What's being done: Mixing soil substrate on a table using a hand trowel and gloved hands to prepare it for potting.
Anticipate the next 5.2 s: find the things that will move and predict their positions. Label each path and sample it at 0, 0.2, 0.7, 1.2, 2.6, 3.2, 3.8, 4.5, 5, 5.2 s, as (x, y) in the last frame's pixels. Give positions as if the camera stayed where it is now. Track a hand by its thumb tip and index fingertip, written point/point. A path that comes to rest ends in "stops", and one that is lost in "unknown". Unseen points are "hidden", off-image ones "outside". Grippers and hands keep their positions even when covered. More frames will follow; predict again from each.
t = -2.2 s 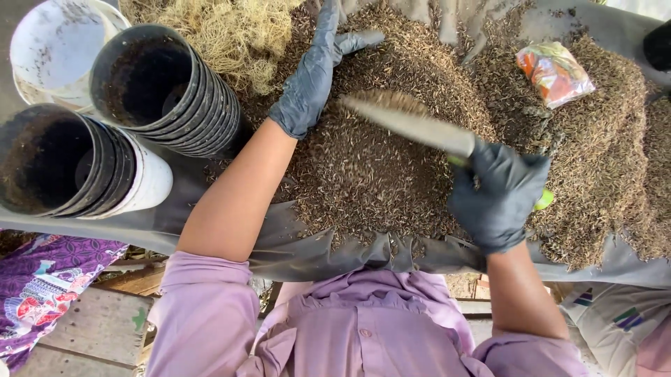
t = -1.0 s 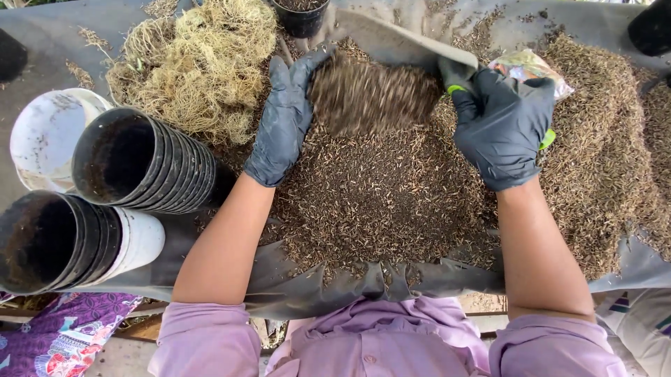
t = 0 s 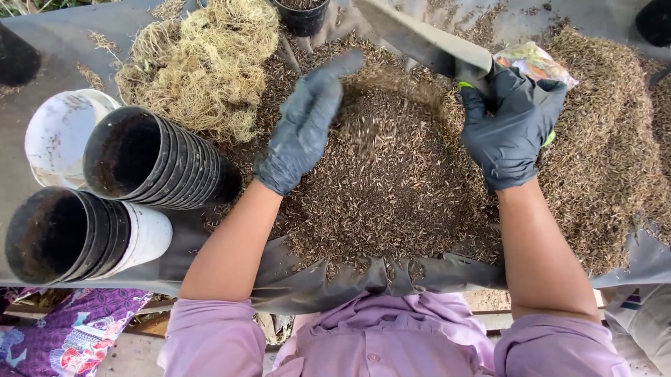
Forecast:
metal hand trowel with green handle: (449, 54) (447, 59) (445, 59) (448, 54) (419, 39) (438, 51) (442, 82) (441, 94) (426, 100) (447, 89)
pile of dark soil mixed with rice husks: (383, 162) (384, 169) (377, 168) stops
left hand: (341, 94)/(355, 52) (385, 135)/(408, 99) (397, 148)/(411, 101) (398, 165)/(405, 111) (310, 59)/(297, 42) (275, 60)/(293, 41) (316, 80)/(335, 47) (289, 82)/(283, 54) (283, 73)/(319, 43) (290, 76)/(341, 61)
right hand: (464, 75)/(476, 64) (462, 77)/(473, 69) (451, 80)/(462, 66) (457, 73)/(465, 60) (427, 51)/(435, 33) (454, 63)/(461, 58) (462, 101)/(463, 107) (459, 99)/(455, 78) (455, 112)/(448, 98) (454, 103)/(468, 90)

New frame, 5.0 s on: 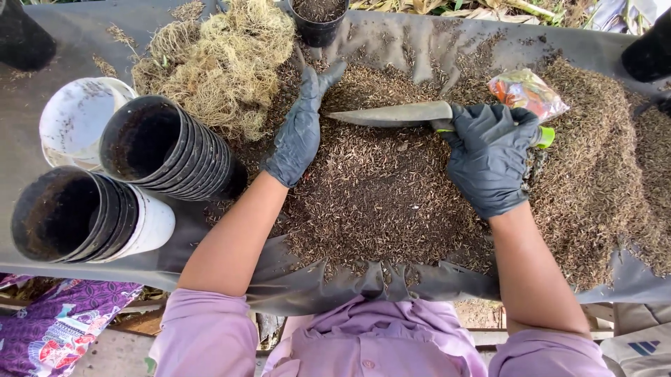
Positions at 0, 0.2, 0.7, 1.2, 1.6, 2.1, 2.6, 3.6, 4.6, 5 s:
metal hand trowel with green handle: (432, 115) (453, 106) (478, 264) (438, 234) (437, 94) (445, 100) (443, 98) (448, 96) stops
left hand: (303, 79)/(337, 55) (310, 81)/(356, 73) (318, 89)/(359, 87) (316, 80)/(350, 77) (306, 75)/(327, 54) (345, 108)/(340, 81) (337, 195)/(293, 154) (383, 135)/(387, 92) (323, 54)/(335, 53) (328, 83)/(340, 65)
right hand: (459, 129)/(453, 115) (460, 119)/(473, 108) (493, 256)/(489, 244) (453, 223)/(446, 212) (443, 99)/(451, 94) (444, 114)/(463, 95) (447, 114)/(463, 92) (452, 101)/(466, 111) (455, 103)/(465, 110) (453, 110)/(466, 102)

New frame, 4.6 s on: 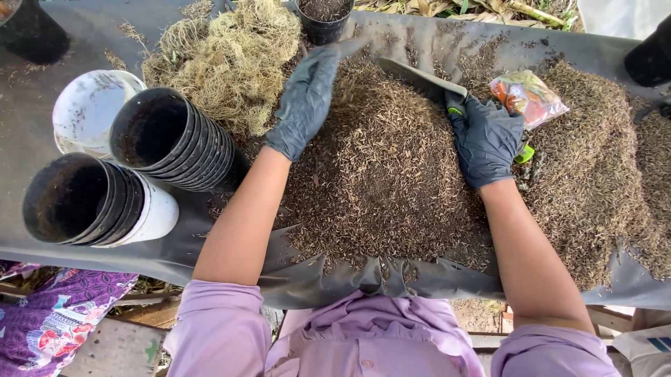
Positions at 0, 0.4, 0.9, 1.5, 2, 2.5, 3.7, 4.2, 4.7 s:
metal hand trowel with green handle: (447, 94) (445, 91) (445, 90) (444, 92) (445, 91) (459, 95) (447, 104) (451, 110) (451, 163)
left hand: (322, 51)/(334, 49) (326, 79)/(339, 61) (340, 79)/(336, 63) (370, 86)/(382, 86) (399, 138)/(416, 101) (348, 113)/(371, 94) (311, 66)/(351, 64) (324, 71)/(341, 71) (336, 88)/(358, 67)
right hand: (450, 99)/(461, 107) (449, 106)/(463, 99) (447, 108)/(462, 94) (447, 109)/(462, 97) (449, 114)/(463, 99) (457, 110)/(474, 107) (456, 109)/(466, 94) (462, 122)/(468, 112) (464, 160)/(462, 141)

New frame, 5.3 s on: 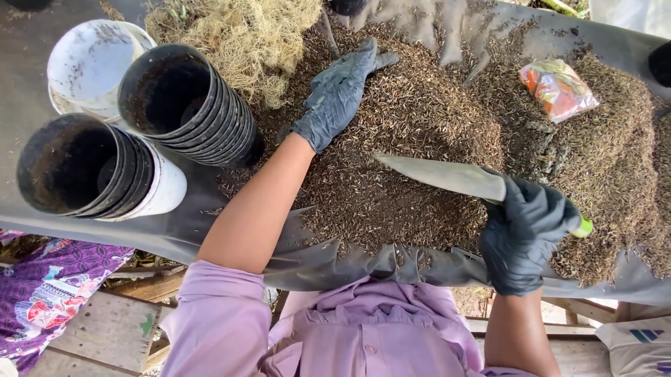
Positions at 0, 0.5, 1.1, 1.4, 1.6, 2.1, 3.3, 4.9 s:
metal hand trowel with green handle: (480, 184) (448, 213) (463, 104) (501, 92) (509, 87) (492, 93) (476, 45) (487, 50)
left hand: (369, 67)/(388, 45) (363, 44)/(396, 52) (327, 41)/(354, 14) (402, 75)/(397, 30) (418, 121)/(438, 92) (379, 96)/(403, 73) (324, 39)/(325, 24) (425, 126)/(446, 91)
right hand: (498, 192)/(498, 178) (469, 212)/(471, 205) (488, 119)/(488, 90) (502, 97)/(521, 96) (515, 103)/(536, 71) (496, 103)/(505, 99) (489, 67)/(487, 56) (491, 56)/(499, 67)

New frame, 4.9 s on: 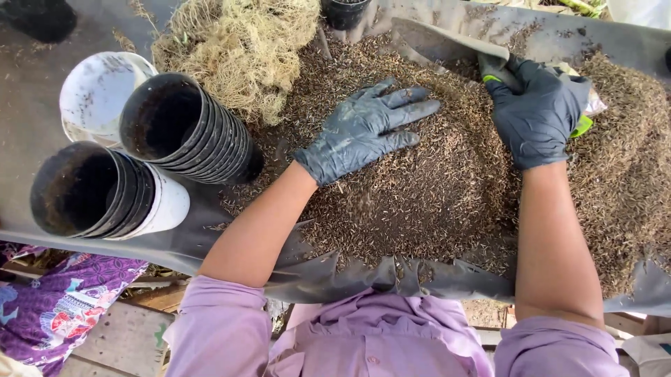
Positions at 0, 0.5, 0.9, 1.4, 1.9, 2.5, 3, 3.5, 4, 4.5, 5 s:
metal hand trowel with green handle: (478, 57) (486, 52) (475, 72) (476, 75) (506, 60) (478, 55) (472, 80) (443, 45) (443, 63) (491, 88) (517, 101)
left hand: (415, 137)/(435, 101) (355, 74)/(359, 39) (346, 54)/(332, 36) (350, 64)/(376, 45) (348, 68)/(349, 56) (364, 74)/(380, 49) (371, 92)/(391, 64) (319, 54)/(324, 43) (316, 48)/(329, 36) (323, 48)/(350, 45) (331, 50)/(367, 54)
right hand: (482, 62)/(493, 73) (488, 64)/(501, 51) (482, 81)/(482, 94) (485, 88)/(487, 83) (520, 83)/(510, 93) (480, 77)/(491, 64) (477, 99)/(487, 84) (461, 54)/(450, 53) (464, 82)/(457, 86) (507, 96)/(506, 64) (534, 112)/(512, 73)

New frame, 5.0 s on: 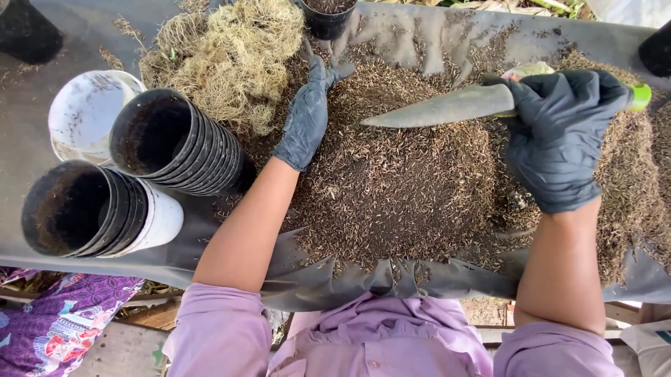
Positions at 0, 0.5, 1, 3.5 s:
metal hand trowel with green handle: (495, 102) (440, 173) (426, 201) (463, 93)
pile of dark soil mixed with rice husks: (396, 168) (383, 169) (385, 167) (385, 157)
left hand: (314, 61)/(351, 64) (316, 67)/(353, 76) (309, 57)/(352, 63) (219, 138)/(177, 117)
right hand: (513, 111)/(488, 76) (457, 182)/(452, 146) (434, 218)/(456, 179) (471, 102)/(472, 98)

